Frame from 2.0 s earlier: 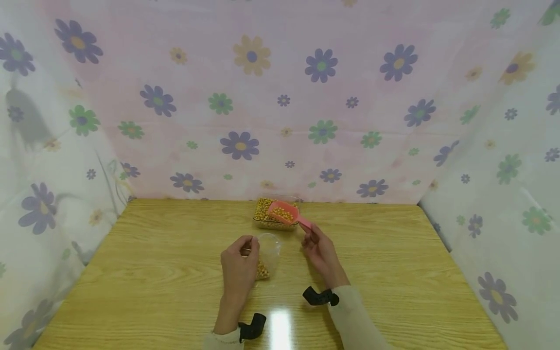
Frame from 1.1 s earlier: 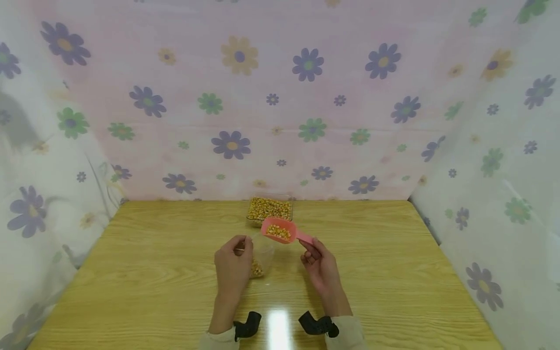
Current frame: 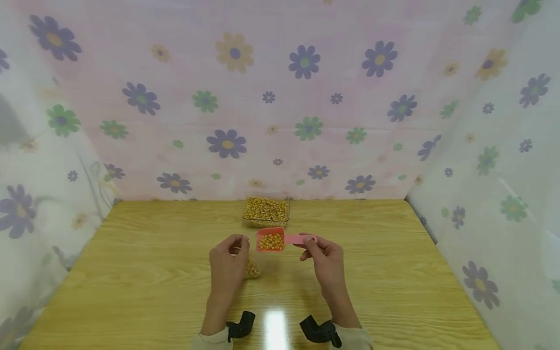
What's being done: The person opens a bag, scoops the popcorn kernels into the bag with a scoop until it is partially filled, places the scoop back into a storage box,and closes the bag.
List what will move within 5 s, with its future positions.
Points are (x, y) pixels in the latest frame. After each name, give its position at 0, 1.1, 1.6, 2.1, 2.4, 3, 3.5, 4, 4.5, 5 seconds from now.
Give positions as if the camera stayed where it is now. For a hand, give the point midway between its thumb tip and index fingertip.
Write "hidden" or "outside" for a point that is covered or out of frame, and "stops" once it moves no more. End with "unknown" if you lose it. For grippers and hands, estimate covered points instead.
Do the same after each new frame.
pink plastic scoop: (277, 239) (283, 236) (293, 228) (291, 211) (289, 211) (277, 211) (274, 211) (274, 206) (274, 209) (271, 215)
right hand: (297, 236) (301, 236) (310, 229) (294, 216) (287, 214) (284, 210) (284, 210) (287, 212) (292, 218) (292, 224)

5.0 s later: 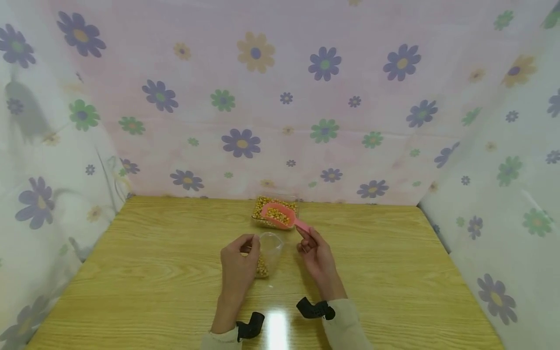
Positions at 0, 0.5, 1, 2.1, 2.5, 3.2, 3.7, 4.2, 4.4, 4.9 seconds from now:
pink plastic scoop: (283, 217) (283, 220) (286, 224) (290, 238) (289, 242) stops
right hand: (303, 226) (305, 231) (308, 235) (316, 241) (313, 241) (310, 240) (309, 239) (307, 241) stops

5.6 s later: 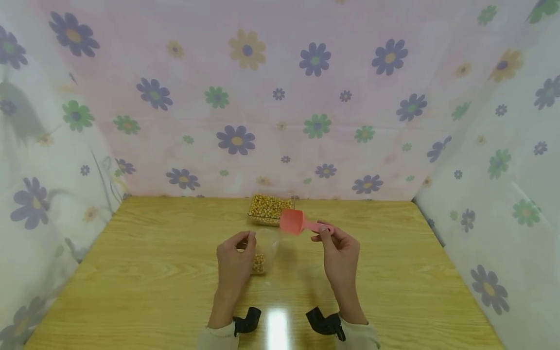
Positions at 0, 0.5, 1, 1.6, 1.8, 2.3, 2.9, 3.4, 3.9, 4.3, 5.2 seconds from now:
pink plastic scoop: (299, 223) (296, 207) (288, 208) (280, 210) (281, 210) (282, 208) (279, 208) (278, 210) (281, 226) (284, 229) (278, 235)
right hand: (313, 225) (304, 207) (291, 207) (289, 208) (290, 209) (295, 212) (294, 217) (297, 222) (306, 234) (308, 236) (303, 235)

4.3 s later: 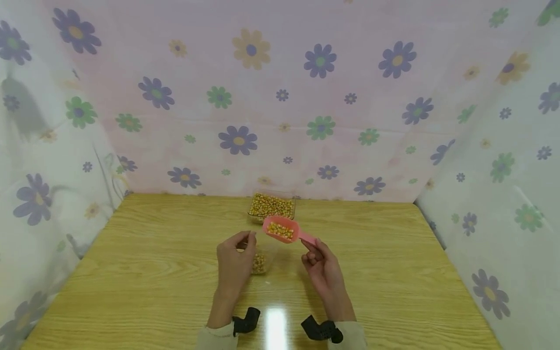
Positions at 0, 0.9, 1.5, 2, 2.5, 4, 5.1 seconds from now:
pink plastic scoop: (285, 230) (279, 237) (281, 239) (283, 239) (285, 240) (300, 209) (286, 205)
right hand: (309, 238) (304, 237) (303, 237) (301, 237) (299, 239) (313, 212) (292, 203)

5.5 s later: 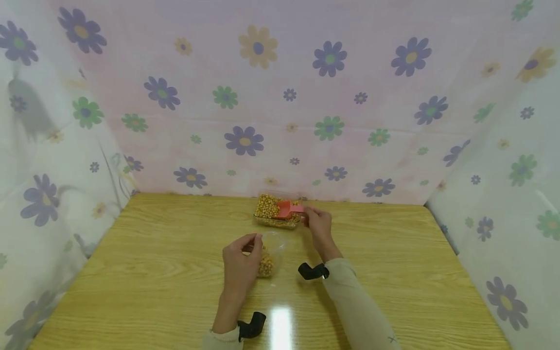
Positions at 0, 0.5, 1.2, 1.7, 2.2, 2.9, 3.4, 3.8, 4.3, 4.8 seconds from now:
pink plastic scoop: (289, 209) (290, 209) (288, 209) (288, 216) (282, 229) (287, 249) stops
right hand: (298, 207) (303, 211) (307, 215) (308, 221) (307, 232) (313, 248) (311, 248) (308, 247) (302, 245) (291, 251)

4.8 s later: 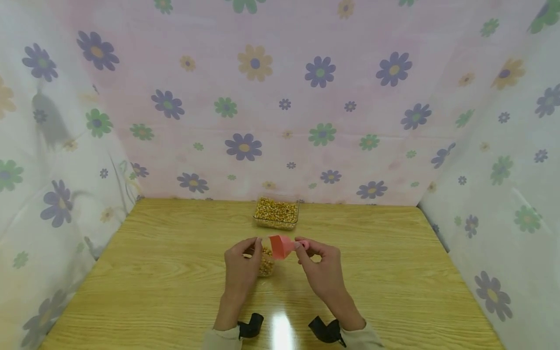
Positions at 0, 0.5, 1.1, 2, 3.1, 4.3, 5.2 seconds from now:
pink plastic scoop: (284, 246) (301, 221) (299, 208) (285, 212) (282, 211) (289, 212) (287, 224)
right hand: (288, 247) (307, 224) (300, 210) (294, 212) (295, 214) (304, 220) (306, 227)

